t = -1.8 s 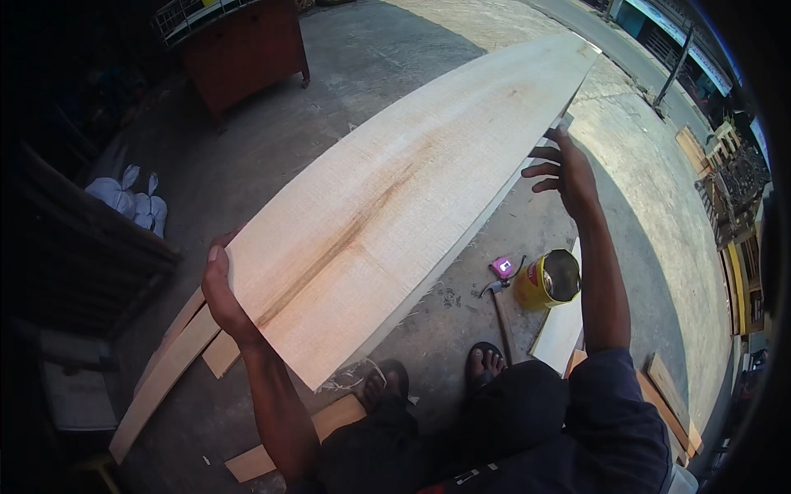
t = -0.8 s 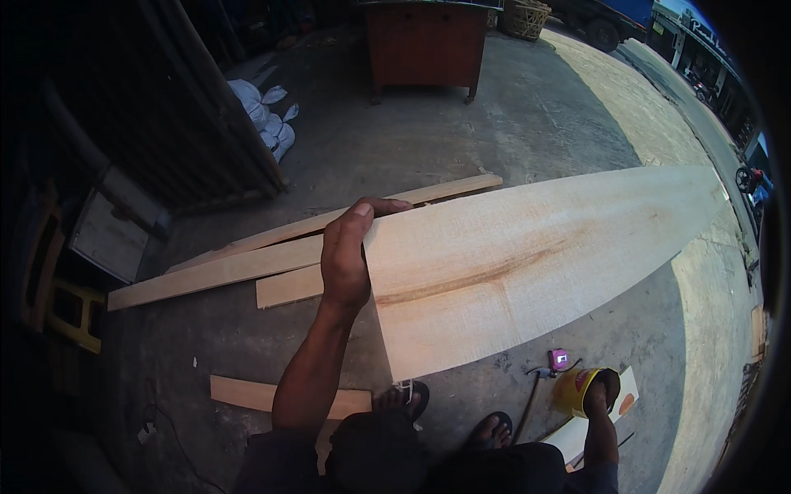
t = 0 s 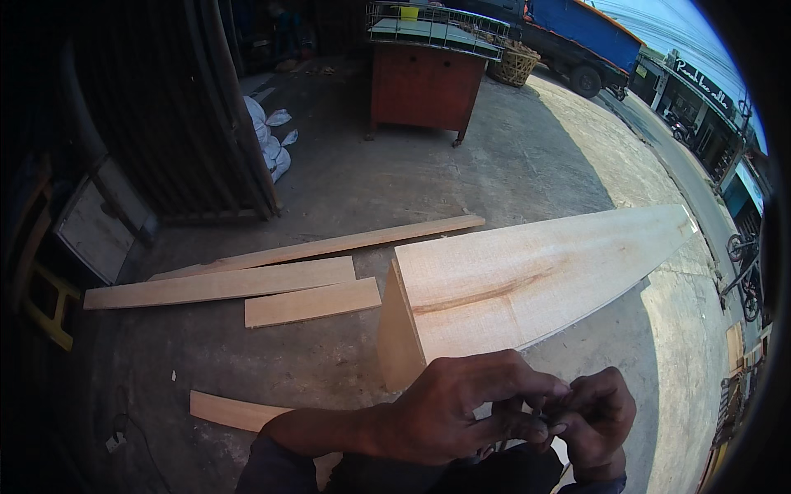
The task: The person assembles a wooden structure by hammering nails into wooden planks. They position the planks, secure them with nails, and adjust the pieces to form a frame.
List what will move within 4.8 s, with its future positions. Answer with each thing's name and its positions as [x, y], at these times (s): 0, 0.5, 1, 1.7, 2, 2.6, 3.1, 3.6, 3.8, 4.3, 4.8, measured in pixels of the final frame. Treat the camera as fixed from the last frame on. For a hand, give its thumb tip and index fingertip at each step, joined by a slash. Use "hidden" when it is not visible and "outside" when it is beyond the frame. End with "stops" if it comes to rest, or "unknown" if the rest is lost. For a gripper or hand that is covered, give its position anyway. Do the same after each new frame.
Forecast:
long rectangular wooden frame: [534, 274] [534, 274] [534, 274] [534, 274] [534, 274] [534, 291] [516, 304] [513, 302] stops
claw hammer with wooden handle: [513, 417] [514, 415] [520, 418] [565, 252] [549, 241] [516, 296] stops
steel nail: [544, 408] [418, 240] [419, 245] [420, 249] [415, 247] [404, 269] stops
left hand: [529, 432]/[558, 396] [418, 250]/[413, 243] [417, 254]/[415, 246] [424, 264]/[423, 251] [427, 266]/[427, 251] [403, 261]/[439, 244] [407, 277]/[439, 255] [457, 406]/[388, 264] [456, 404]/[382, 262] [460, 406]/[385, 272] [457, 404]/[383, 277]
right hand: [547, 415]/[561, 394] [505, 427]/[521, 418] [518, 433]/[525, 433] [565, 348]/[574, 287] [560, 332]/[563, 276] [547, 359]/[551, 315] [549, 355]/[556, 323] [545, 352]/[557, 319] stops

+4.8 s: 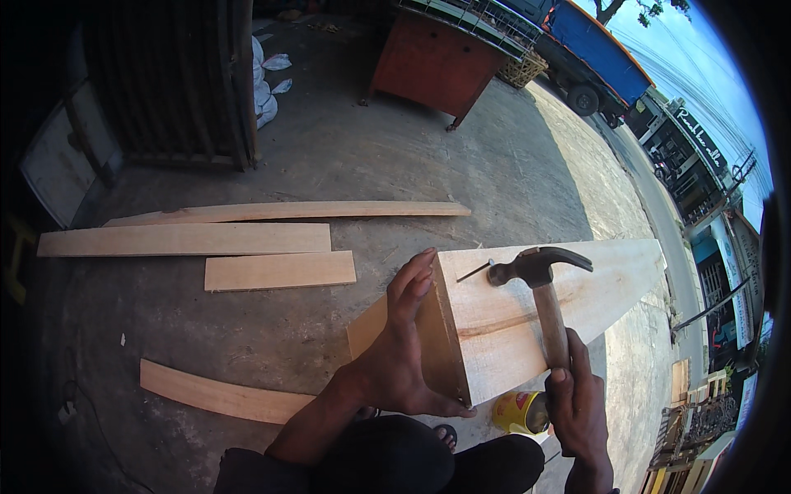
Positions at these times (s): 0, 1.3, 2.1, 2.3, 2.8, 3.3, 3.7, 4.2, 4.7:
long rectangular wooden frame: [529, 316] [525, 325] [533, 330] [532, 329] [527, 326] [530, 328] [529, 328] [534, 332] [519, 332]
claw hammer with wooden handle: [546, 305] [545, 312] [557, 322] [556, 321] [689, 325] [577, 321] [603, 311] [603, 330] [572, 320]
left hand: [467, 410]/[425, 271] [495, 245]/[510, 255] [500, 262]/[525, 264] [501, 263]/[524, 264] [494, 259]/[518, 261] [495, 260]/[518, 261] [495, 258]/[518, 262] [501, 260]/[523, 262] [492, 257]/[513, 260]
right hand: [560, 362]/[563, 333] [555, 370]/[561, 340] [562, 372]/[565, 347] [560, 372]/[563, 348] [656, 374]/[656, 326] [592, 381]/[596, 339] [602, 377]/[602, 339] [606, 382]/[605, 348] [583, 381]/[594, 347]

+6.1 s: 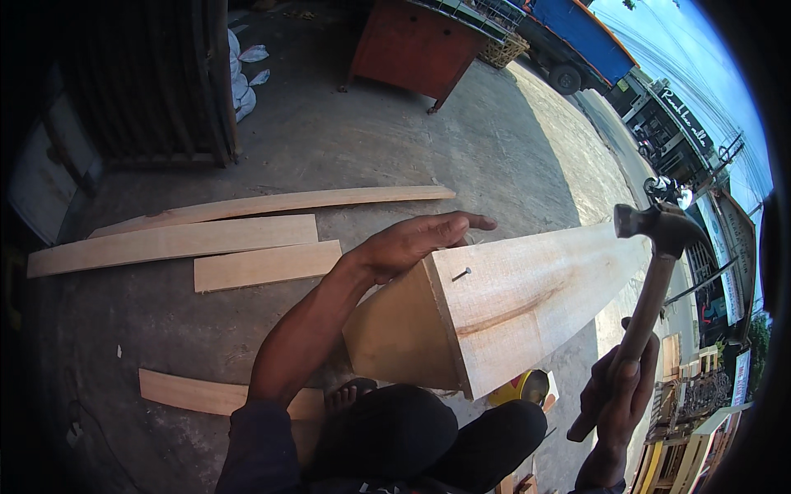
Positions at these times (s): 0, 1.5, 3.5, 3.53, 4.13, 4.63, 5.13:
long rectangular wooden frame: [525, 303] [522, 311] [514, 248] [515, 248] [519, 241] [511, 243] [526, 248]
claw hammer with wooden handle: [651, 296] [672, 317] [484, 401] stops
left hand: [467, 235]/[487, 238] [438, 333]/[450, 289] [444, 268]/[433, 211] [442, 268]/[432, 211] [439, 271]/[440, 215] [445, 270]/[440, 222] [432, 260]/[420, 209]
right hand: [636, 356]/[621, 327] [590, 371]/[599, 328] [584, 238]/[568, 234] [581, 232]/[569, 229] [577, 224]/[568, 220] [580, 236]/[571, 230] [563, 289]/[547, 281]

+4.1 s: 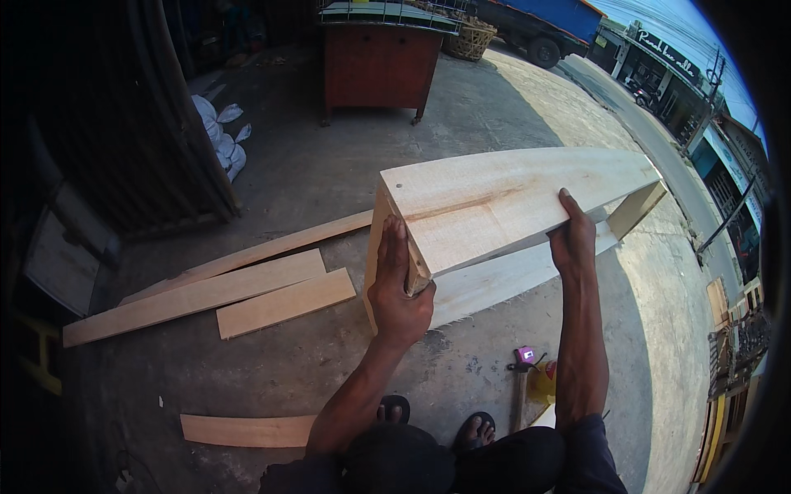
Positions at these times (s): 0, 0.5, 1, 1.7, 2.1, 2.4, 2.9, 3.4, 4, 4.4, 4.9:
long rectangular wooden frame: [513, 226] [505, 230] [512, 231] [539, 231] [512, 222] stops
claw hammer with wooden handle: [520, 395] [520, 395] [520, 395] [520, 395] [520, 395] [520, 395] [523, 384] [525, 372] [583, 185] [488, 193] [674, 143]
steel nail: hidden hidden hidden hidden hidden [497, 362] [412, 176] [411, 180] [420, 178] [414, 185] [411, 209]
left hand: [425, 276]/[398, 220] [429, 273]/[397, 228] [415, 267]/[380, 220] [383, 250]/[357, 235] [403, 324]/[378, 266] [486, 366]/[497, 342] [416, 191]/[409, 183] [414, 191]/[404, 186] [417, 192]/[408, 182] [414, 197]/[406, 187] [411, 164]/[420, 176]
right hand: [565, 191]/[559, 190] [572, 202]/[564, 198] [568, 264]/[553, 260] [545, 384]/[547, 384] [570, 362]/[573, 361] [506, 363]/[511, 343] [504, 403]/[523, 390] [523, 401]/[524, 397] [572, 282]/[587, 220] [534, 268]/[528, 212] [652, 214]/[647, 180]

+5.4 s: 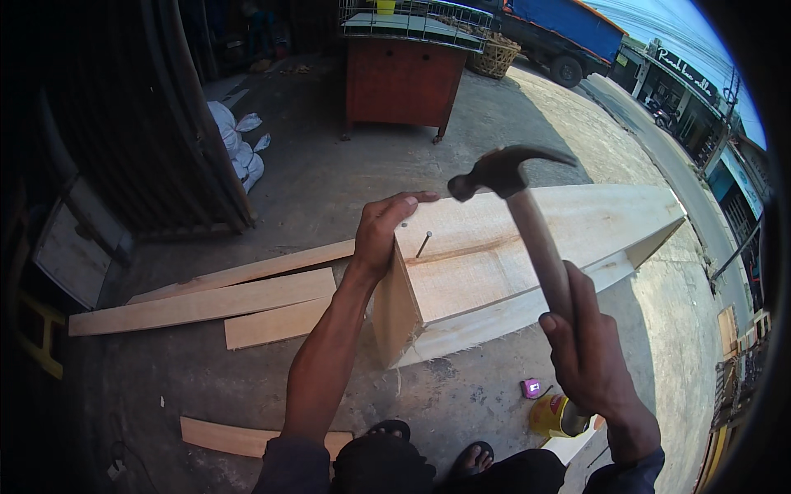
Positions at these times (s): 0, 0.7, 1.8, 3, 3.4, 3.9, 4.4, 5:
long rectangular wooden frame: [519, 262] [530, 260] [536, 262] [574, 279] [531, 279] stops
claw hammer with wooden handle: [531, 232] [493, 271] [523, 240] [478, 444] [478, 444] [478, 444] [464, 428] [529, 393]
steel nail: hidden hidden hidden hidden hidden [555, 392] [502, 400] [445, 274]
left hand: [411, 204]/[433, 201] [413, 202]/[437, 199] [415, 206]/[437, 201] [390, 195]/[403, 198] [335, 239]/[335, 221] [495, 427]/[511, 399] [480, 413]/[499, 380] [455, 281]/[449, 275]
right hand: [569, 305]/[577, 253] [527, 345]/[531, 301] [530, 326]/[544, 272] [538, 423]/[546, 417] [561, 407]/[564, 407] [573, 393]/[565, 395] [466, 440]/[473, 429] [528, 420]/[533, 410]

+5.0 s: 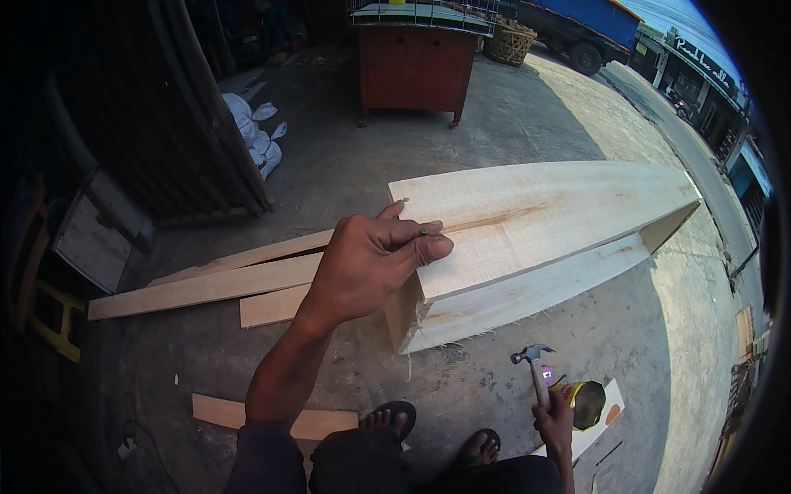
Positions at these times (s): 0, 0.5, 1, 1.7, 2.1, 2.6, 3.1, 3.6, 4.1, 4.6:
long rectangular wooden frame: [531, 241] [531, 241] [531, 241] [535, 237] [534, 239] [529, 235] [538, 236] [531, 243] [504, 254] [447, 231]
claw hammer with wooden handle: [539, 380] [631, 270] [544, 241] [588, 207] [505, 265] [745, 159] [494, 265] [574, 341] [531, 435] [523, 426]
steel nail: [429, 233] [438, 240] [433, 240] [420, 249] [420, 249] [420, 249] [420, 249] [420, 249] hidden hidden
left hand: [446, 246]/[443, 243] [448, 256]/[449, 247] [443, 257]/[448, 244] [414, 171]/[435, 175] [409, 170]/[434, 175] [411, 171]/[435, 176] [409, 173]/[435, 177] [408, 180]/[430, 190] [169, 268]/[178, 259] [95, 358]/[82, 315]
right hand: [536, 408]/[542, 399] [594, 354]/[630, 281] [562, 325]/[580, 247] [594, 310]/[615, 249] [540, 355]/[549, 297] [668, 259]/[658, 222] [543, 330]/[553, 295] [551, 372]/[556, 369] [532, 421]/[544, 414] [664, 202]/[660, 207]

